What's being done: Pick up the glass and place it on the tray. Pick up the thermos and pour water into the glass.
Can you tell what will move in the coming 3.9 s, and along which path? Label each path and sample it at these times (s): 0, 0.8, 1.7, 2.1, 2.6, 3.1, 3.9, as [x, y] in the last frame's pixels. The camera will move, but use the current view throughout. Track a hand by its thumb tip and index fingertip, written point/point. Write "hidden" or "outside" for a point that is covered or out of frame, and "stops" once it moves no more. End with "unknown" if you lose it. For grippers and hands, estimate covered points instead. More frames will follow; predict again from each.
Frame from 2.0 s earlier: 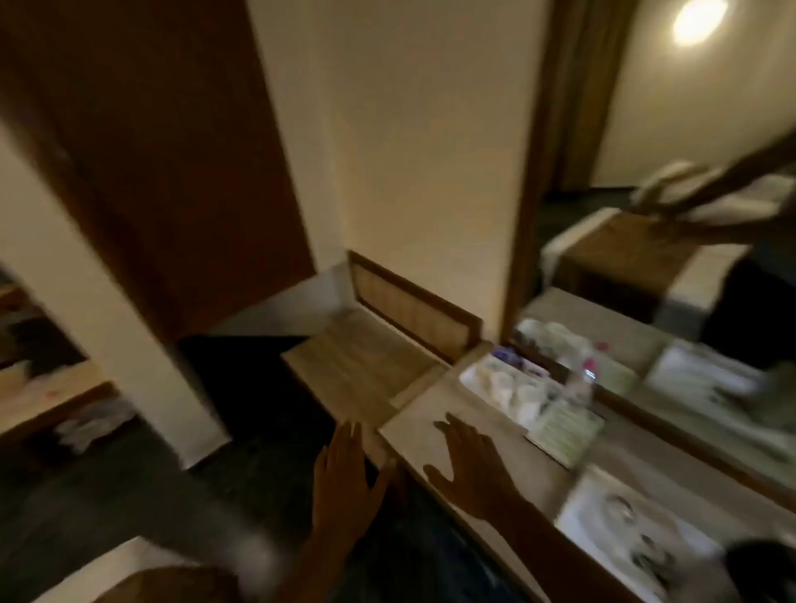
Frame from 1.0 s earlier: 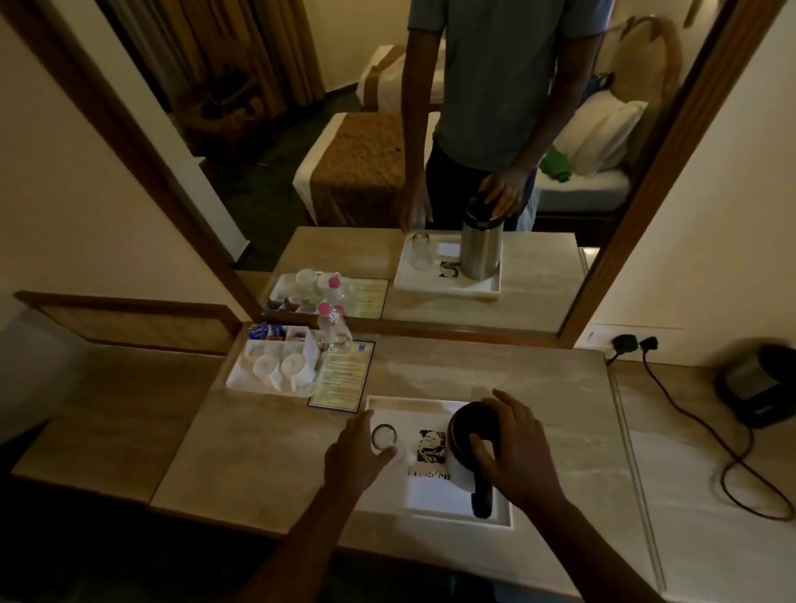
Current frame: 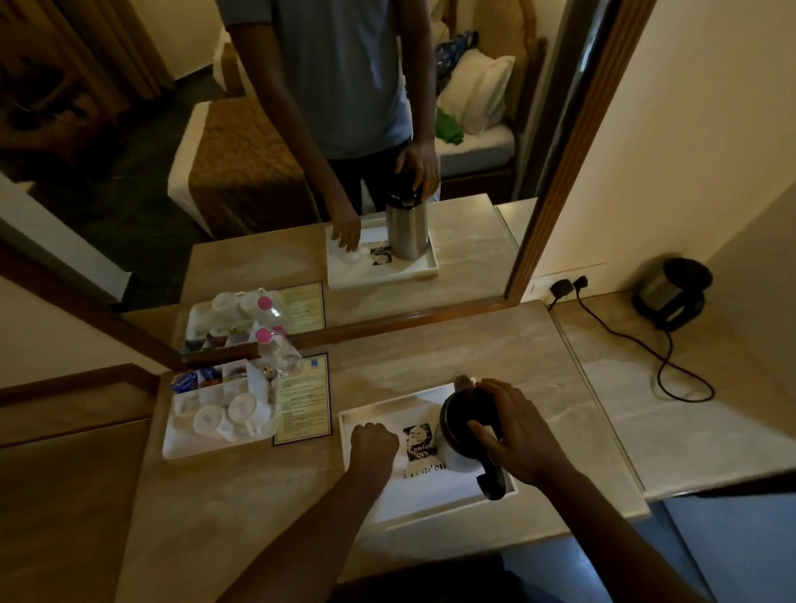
clear drinking glass: [382, 455] [364, 443] [379, 455] stops
steel thermos with black lid: [466, 430] [466, 430] [466, 430] [466, 430] [471, 428] [455, 434] [433, 458]
left hand: [369, 452]/[377, 446] [381, 456]/[362, 437] [396, 478]/[374, 444] [396, 479]/[369, 447] [328, 510]/[303, 485] [334, 527]/[291, 493] [329, 531]/[287, 496]
right hand: [472, 424]/[479, 385] [466, 426]/[475, 384] [512, 421]/[511, 410] [506, 435]/[483, 461] [492, 446]/[484, 487] [481, 425]/[507, 468] [422, 429]/[465, 459]

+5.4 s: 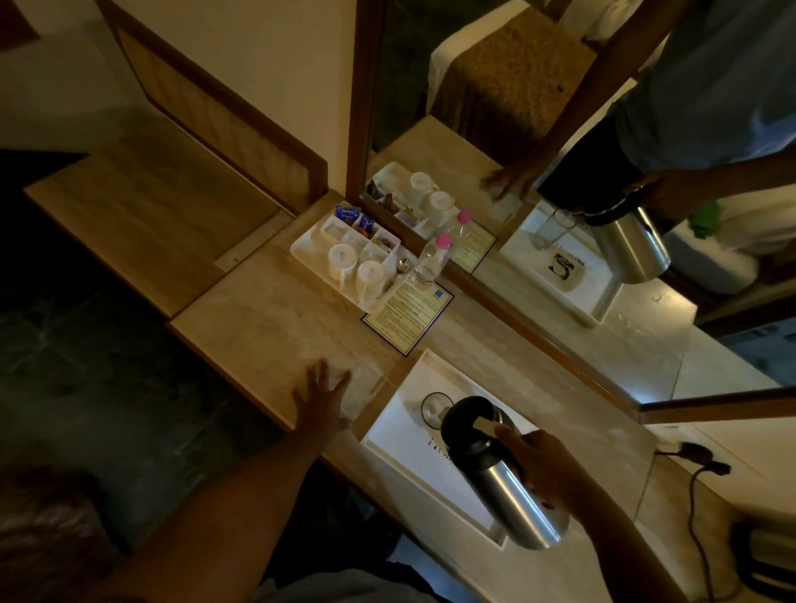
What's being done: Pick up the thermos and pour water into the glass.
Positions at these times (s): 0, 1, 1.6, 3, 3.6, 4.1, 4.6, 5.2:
right hand: [500, 424]/[509, 471] [494, 421]/[513, 461] [493, 421]/[506, 461] [498, 418]/[507, 459] [492, 412]/[510, 451] stops

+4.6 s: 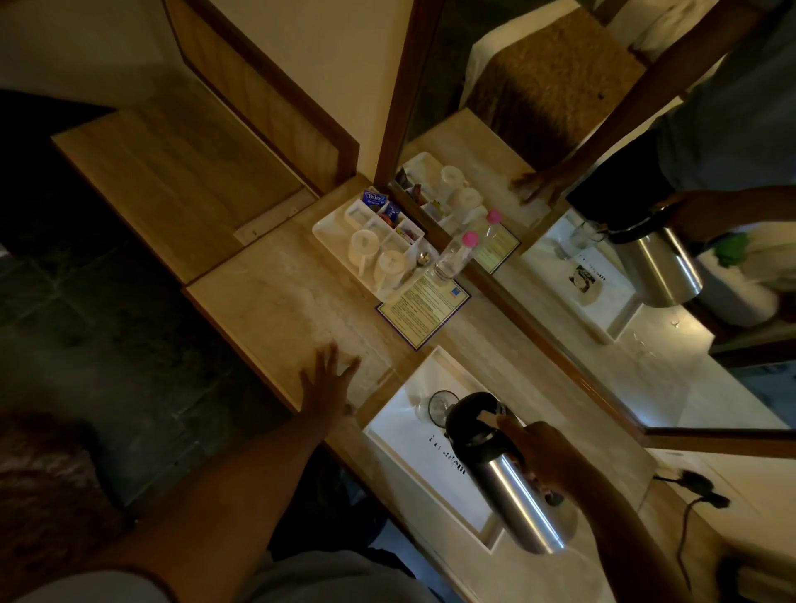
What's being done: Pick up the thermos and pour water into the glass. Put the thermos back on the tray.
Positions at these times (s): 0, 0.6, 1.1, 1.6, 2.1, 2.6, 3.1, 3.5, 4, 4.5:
steel thermos with black lid: [504, 472] [502, 472] [503, 472] [505, 472] [505, 472] [503, 472] [501, 473] [500, 471] [498, 467] [505, 453]
right hand: [498, 416]/[514, 456] [501, 415]/[514, 456] [501, 417]/[516, 456] [499, 415]/[516, 454] [499, 414]/[515, 454] [499, 416]/[513, 457] [499, 417]/[509, 462] [501, 418]/[509, 460] [516, 427]/[519, 479] [556, 449]/[532, 499]

